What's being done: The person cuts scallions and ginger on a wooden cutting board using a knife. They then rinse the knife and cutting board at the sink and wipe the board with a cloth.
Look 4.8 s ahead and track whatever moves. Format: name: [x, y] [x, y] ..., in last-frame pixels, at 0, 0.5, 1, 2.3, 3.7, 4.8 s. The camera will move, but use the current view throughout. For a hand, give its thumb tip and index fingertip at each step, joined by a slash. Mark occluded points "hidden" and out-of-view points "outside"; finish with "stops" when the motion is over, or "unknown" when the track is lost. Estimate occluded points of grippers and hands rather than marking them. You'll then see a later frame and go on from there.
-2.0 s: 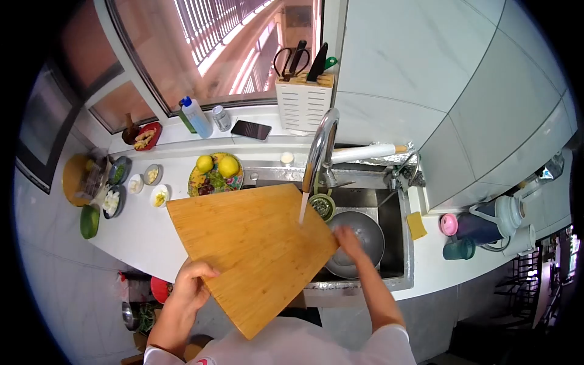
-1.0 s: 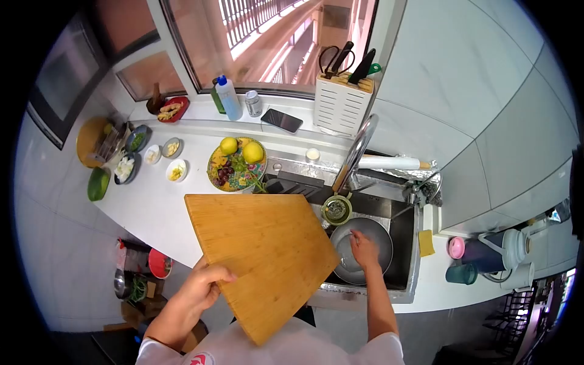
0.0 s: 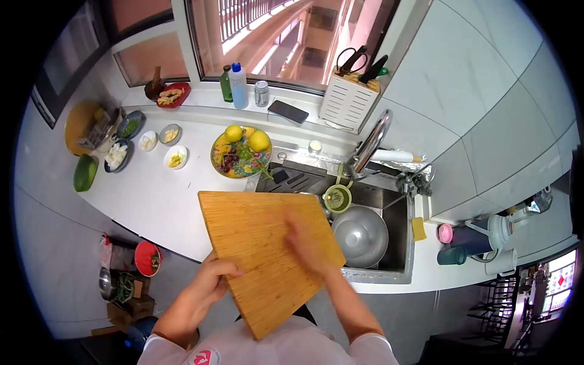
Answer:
rectangular wooden cutting board: [268, 253] [238, 265] [240, 270] [241, 259] stops
yellow cloth: hidden hidden hidden hidden outside [141, 347]
left hand: [238, 271]/[245, 244] [206, 282]/[215, 262] [186, 291]/[197, 278] [180, 308]/[178, 308] outside [153, 362]/[148, 353]
right hand: [289, 238]/[292, 216] [253, 249]/[255, 224] [315, 236]/[326, 231] [302, 235]/[305, 225] [159, 353]/[155, 350] [162, 348]/[162, 341]

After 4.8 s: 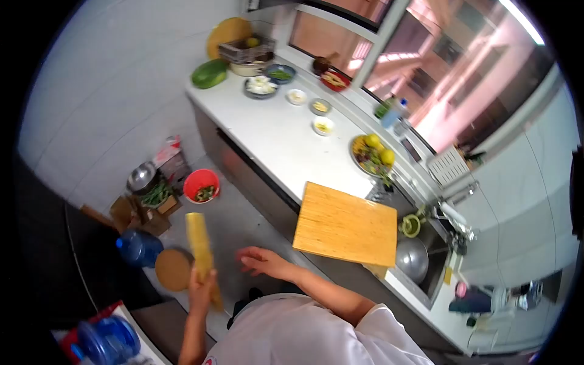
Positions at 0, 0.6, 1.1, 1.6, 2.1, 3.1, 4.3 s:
yellow cloth: [201, 251] [394, 233] [338, 220] [366, 229] [334, 194] [400, 251] [346, 183]
left hand: [209, 274]/[205, 262] [309, 248]/[308, 238] [291, 219]/[294, 229] [299, 219]/[301, 229] stops
right hand: [245, 263]/[240, 257] [376, 246]/[381, 238] [326, 231]/[337, 214] [360, 235]/[372, 221] [321, 219]/[323, 201] [401, 256]/[407, 251] [345, 196]/[345, 189]

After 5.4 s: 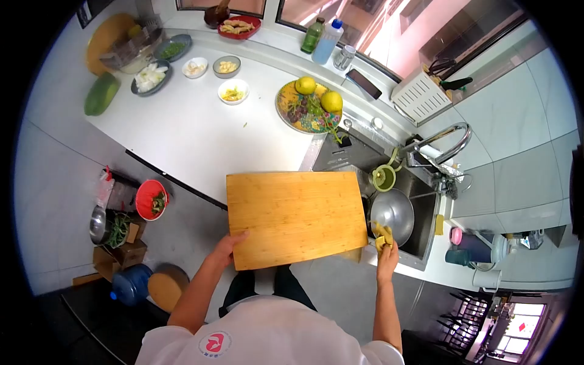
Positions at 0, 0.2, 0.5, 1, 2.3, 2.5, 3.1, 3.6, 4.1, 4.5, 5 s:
rectangular wooden cutting board: [297, 217] [297, 218] [324, 224] [326, 238] [102, 319] [75, 283] outside outside outside outside outside
yellow cloth: [383, 236] [344, 211] [258, 204] [393, 174] [151, 302] [128, 289] outside [126, 299] outside [150, 347] [188, 356]
left hand: [247, 231]/[252, 228] [256, 237]/[257, 227] [283, 268]/[280, 253] [288, 294]/[283, 278] outside/[154, 363] outside outside outside outside outside outside
right hand: [384, 244]/[386, 234] [357, 224]/[358, 208] [276, 216]/[266, 189] [394, 176]/[393, 169] [137, 299]/[129, 289] [120, 296]/[109, 276] [162, 364]/[146, 359] [135, 303]/[125, 302] outside [150, 345]/[149, 343] [168, 352]/outside

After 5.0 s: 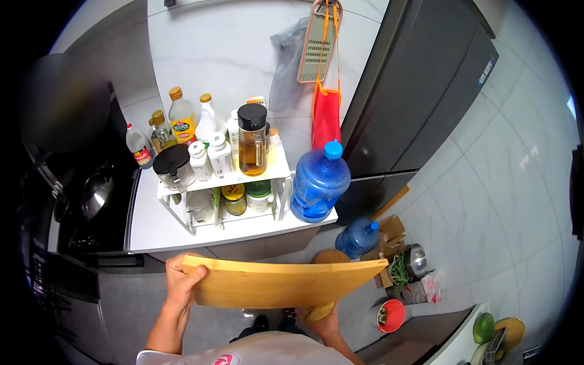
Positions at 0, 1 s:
rectangular wooden cutting board: [278, 281] [336, 194]
yellow cloth: [319, 312] [412, 218]
left hand: [208, 268]/[207, 266] [215, 319]/[216, 321]
right hand: [338, 298]/[318, 290] [386, 205]/[392, 198]

